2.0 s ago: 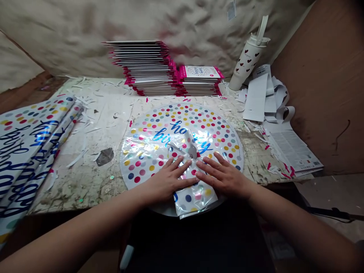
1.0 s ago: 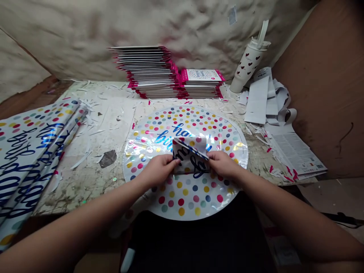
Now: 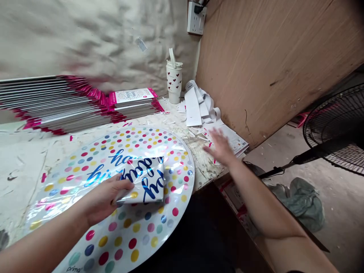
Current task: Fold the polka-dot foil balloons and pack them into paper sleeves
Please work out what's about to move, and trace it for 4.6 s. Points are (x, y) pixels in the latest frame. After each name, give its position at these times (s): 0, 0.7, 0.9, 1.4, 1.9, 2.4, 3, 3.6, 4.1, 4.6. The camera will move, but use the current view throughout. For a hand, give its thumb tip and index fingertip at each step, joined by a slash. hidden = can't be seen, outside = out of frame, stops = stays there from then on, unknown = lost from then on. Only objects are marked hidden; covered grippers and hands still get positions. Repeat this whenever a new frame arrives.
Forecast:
polka-dot foil balloon: (142, 180) (174, 242) (140, 202) (173, 146) (152, 159) (155, 168) (137, 172) (103, 165) hidden hidden
white and pink paper sleeve: (229, 140) (150, 166) (118, 165) (136, 167) (132, 197) (125, 236) (125, 234) (98, 178) (136, 212) (145, 222)
left hand: (138, 185)/(133, 174) (148, 241)/(166, 227) (125, 211)/(135, 200) (165, 175)/(165, 172) unknown
right hand: (202, 152)/(207, 134) (167, 188)/(156, 181) (149, 208)/(141, 153) (173, 150)/(176, 148) (158, 161)/(159, 157) (161, 172)/(162, 170) (133, 172)/(136, 170) (129, 176)/(130, 164) (142, 157)/(149, 168) (140, 198)/(136, 202)

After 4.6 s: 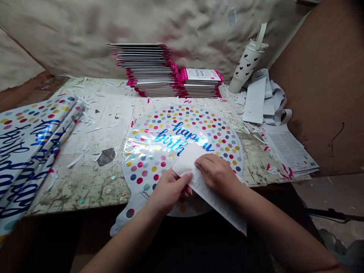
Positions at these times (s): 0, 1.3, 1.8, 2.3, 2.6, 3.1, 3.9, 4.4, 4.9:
white and pink paper sleeve: (209, 186) (213, 191) (196, 157) (191, 164) (191, 154) (190, 152) (198, 162) (204, 157) (207, 161)
left hand: (195, 173)/(192, 185) (196, 172)/(197, 188) (178, 178)/(167, 154) (185, 202)/(192, 197) (189, 182)/(191, 174) (188, 180)/(193, 174) (182, 173)/(182, 172) (188, 173)/(192, 180) (195, 171)/(194, 173)
right hand: (201, 166)/(195, 167) (224, 176)/(225, 181) (207, 176)/(195, 166) (209, 202)/(201, 192) (205, 179)/(207, 181) (201, 178)/(197, 172) (206, 194)/(192, 185) (193, 173)/(194, 178) (226, 189)/(237, 197)

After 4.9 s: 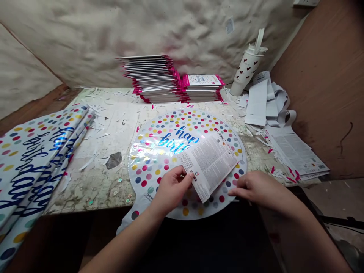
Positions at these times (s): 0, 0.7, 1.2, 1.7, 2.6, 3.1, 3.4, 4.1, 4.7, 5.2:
white and pink paper sleeve: (208, 164) (154, 40) (149, 52) (149, 52) hidden hidden hidden hidden hidden hidden
polka-dot foil balloon: (185, 152) (185, 152) (185, 152) (185, 152) (188, 154) (183, 153) (186, 158) (189, 133) (183, 135) (181, 134)
left hand: (196, 174)/(196, 176) (125, 77)/(131, 57) (137, 44)/(131, 33) (160, 68)/(161, 75) (193, 190)/(180, 182) (145, 184)/(140, 159) (147, 191)/(156, 183) (143, 143)/(146, 149) (176, 163)/(173, 145) (177, 161)/(172, 143)
right hand: (228, 192)/(239, 200) (241, 133)/(238, 122) (240, 176)/(235, 166) (224, 188)/(210, 180) (198, 189)/(193, 182) (207, 172)/(208, 177) (236, 191)/(220, 170) (238, 139)/(237, 146) (224, 126)/(232, 129) (230, 158)/(238, 143)

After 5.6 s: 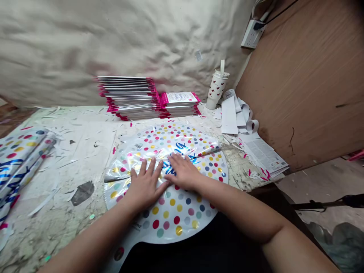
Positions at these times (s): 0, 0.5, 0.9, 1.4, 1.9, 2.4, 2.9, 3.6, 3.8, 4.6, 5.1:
polka-dot foil balloon: (164, 153) (167, 150) (165, 148) (168, 149) (236, 98) (175, 195) (174, 192) (175, 193) (172, 190) (165, 179) (175, 182)
left hand: (167, 181)/(162, 162) (183, 182)/(173, 162) unknown
right hand: (170, 174)/(172, 156) (196, 154)/(205, 143) (120, 193)/(120, 178) (138, 176)/(135, 167) (239, 109)/(241, 113) (196, 196)/(184, 195) (197, 195)/(186, 193) (209, 204)/(197, 202) (210, 196)/(202, 198) (188, 173)/(188, 167) (199, 211)/(187, 208)

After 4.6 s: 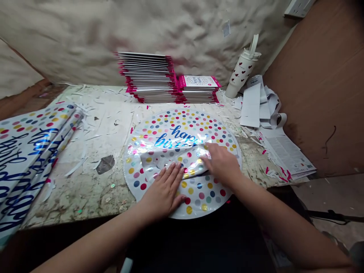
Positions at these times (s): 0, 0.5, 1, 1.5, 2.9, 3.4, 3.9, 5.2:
polka-dot foil balloon: (176, 163) (186, 168) (198, 198) (192, 164) (178, 146) (226, 149) (224, 145) (218, 136)
white and pink paper sleeve: (287, 155) (287, 155) (287, 155) (287, 155) (225, 160) (226, 178) (194, 188) (208, 159)
left hand: (187, 197)/(185, 171) (180, 181)/(183, 164) (182, 198)/(196, 189) (188, 165)/(180, 172) (168, 143)/(167, 135) (219, 172)/(223, 163) (191, 184)/(189, 189) (206, 154)/(213, 148)
right hand: (200, 161)/(200, 155) (210, 199)/(198, 193) (211, 194)/(199, 193) (202, 156)/(202, 148) (222, 192)/(215, 171) (233, 151)/(232, 152) (229, 147)/(230, 146) (228, 154)/(222, 138)

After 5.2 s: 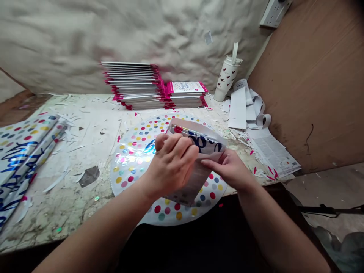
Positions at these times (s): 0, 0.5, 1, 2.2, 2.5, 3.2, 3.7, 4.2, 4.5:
polka-dot foil balloon: (199, 142) (192, 142) (190, 147) hidden hidden hidden hidden hidden hidden
white and pink paper sleeve: (192, 165) (194, 145) (191, 150) (193, 187) (179, 163) (176, 176) stops
left hand: (188, 161)/(194, 154) (178, 159)/(166, 123) unknown

